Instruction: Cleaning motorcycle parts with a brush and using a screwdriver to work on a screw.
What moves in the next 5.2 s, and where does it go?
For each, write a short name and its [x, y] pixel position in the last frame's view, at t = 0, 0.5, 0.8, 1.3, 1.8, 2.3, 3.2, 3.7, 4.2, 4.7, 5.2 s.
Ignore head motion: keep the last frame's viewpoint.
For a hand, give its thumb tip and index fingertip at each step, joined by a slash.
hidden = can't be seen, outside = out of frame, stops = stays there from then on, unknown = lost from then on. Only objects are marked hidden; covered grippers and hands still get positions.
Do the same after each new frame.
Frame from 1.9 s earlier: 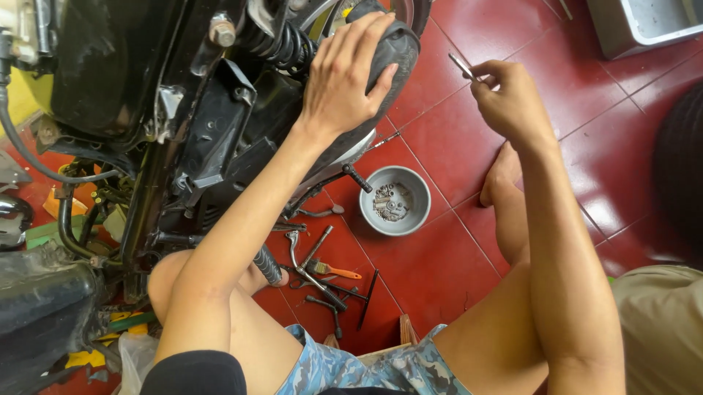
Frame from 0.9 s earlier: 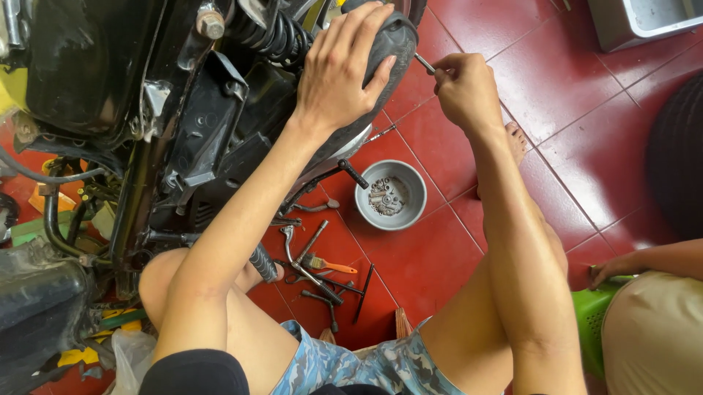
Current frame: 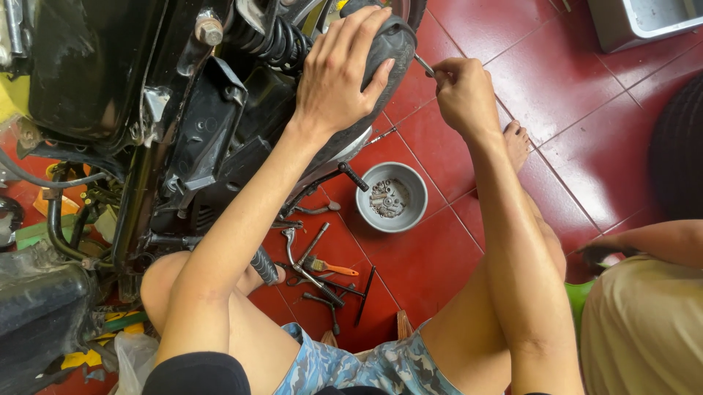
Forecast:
left hand: [391, 58]/[387, 14] [390, 57]/[387, 13] [390, 57]/[387, 12] [391, 56]/[387, 13] [390, 58]/[386, 15] [390, 57]/[385, 13] [397, 67]/[366, 8] stops
right hand: [444, 75]/[428, 81] [441, 75]/[428, 78] [442, 74]/[428, 78] [440, 73]/[425, 84] [432, 73]/[424, 89] [429, 76]/[437, 71] [435, 90]/[445, 88] [449, 80]/[443, 101] [448, 74]/[455, 100] [438, 84]/[449, 85] [435, 84]/[442, 87]

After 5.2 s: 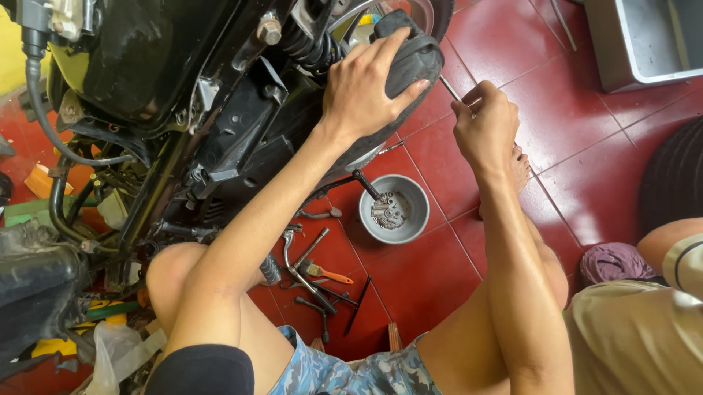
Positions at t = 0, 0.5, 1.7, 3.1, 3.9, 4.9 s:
right hand: [457, 105]/[463, 109] [454, 105]/[461, 103] [462, 104]/[467, 107] [469, 91]/[465, 113] [468, 92]/[474, 122] [463, 94]/[462, 117]

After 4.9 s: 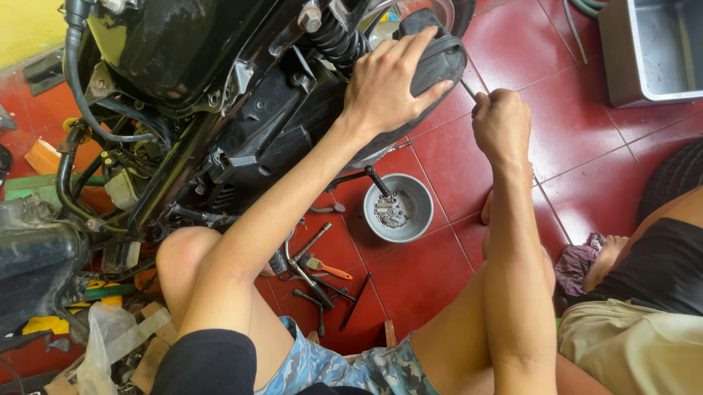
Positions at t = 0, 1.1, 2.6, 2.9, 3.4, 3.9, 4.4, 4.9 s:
thin metal screwdriver: [476, 100] [474, 96] [465, 107] [466, 108] [466, 104] [465, 105] [447, 155] [429, 169]
left hand: [449, 83]/[433, 30] [450, 84]/[433, 31] [446, 84]/[428, 32] [446, 86]/[428, 31] [446, 85]/[428, 32] [445, 85]/[428, 31] [449, 87]/[431, 26] [429, 88]/[426, 45]
right hand: [481, 96]/[478, 119] [471, 103]/[482, 96] [461, 76]/[464, 80] [459, 82]/[461, 73] [456, 82]/[468, 72] [458, 80]/[459, 75] [440, 138]/[439, 136] [422, 153]/[422, 150]

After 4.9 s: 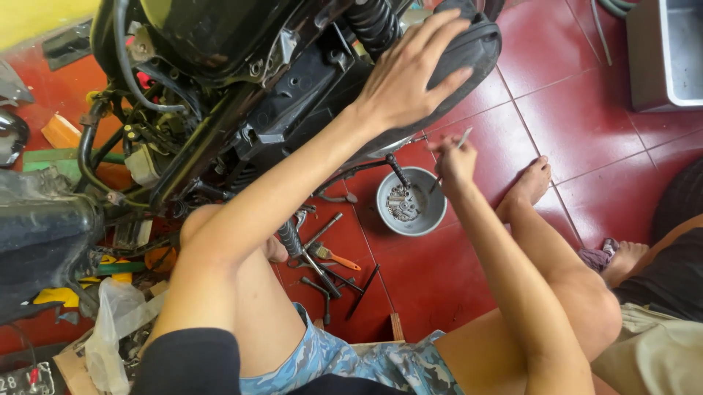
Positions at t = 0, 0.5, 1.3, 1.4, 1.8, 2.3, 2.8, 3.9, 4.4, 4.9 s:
thin metal screwdriver: [450, 160] [443, 132] [450, 124] [451, 122] [444, 132] [460, 112] [426, 148] [419, 147] [440, 152] [430, 149]
left hand: [468, 70]/[468, 25] [425, 103]/[427, 48] stops
right hand: [444, 143]/[444, 141] [436, 105]/[447, 108] [444, 102]/[459, 106] [443, 106]/[455, 101] [445, 113]/[451, 109] [465, 82]/[465, 93] [421, 129]/[430, 130] [414, 119]/[417, 121] [447, 122]/[435, 121] [437, 121]/[427, 119]

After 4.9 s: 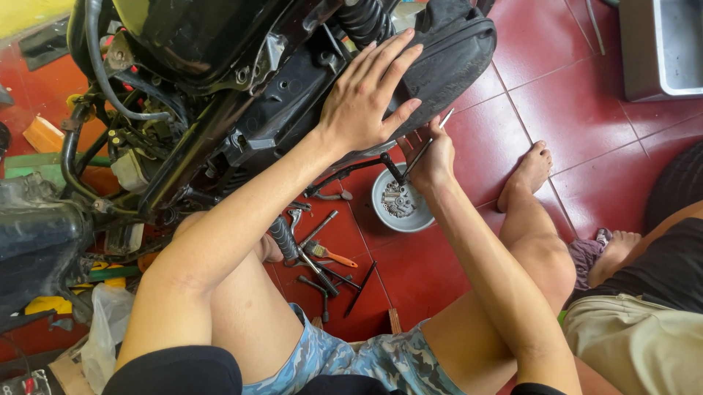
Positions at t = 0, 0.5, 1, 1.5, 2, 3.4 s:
thin metal screwdriver: [427, 145] [432, 138] [426, 134] [424, 129] [420, 133] [417, 132]
left hand: [420, 98]/[421, 47] [419, 100]/[419, 49] [418, 102]/[418, 50] [418, 101]/[418, 50] [418, 103]/[417, 49] [406, 82]/[417, 46]
right hand: [433, 116]/[423, 114] [436, 109]/[423, 107] [435, 113]/[419, 105] [425, 115]/[419, 98] [422, 120]/[415, 107] [417, 114]/[401, 98]

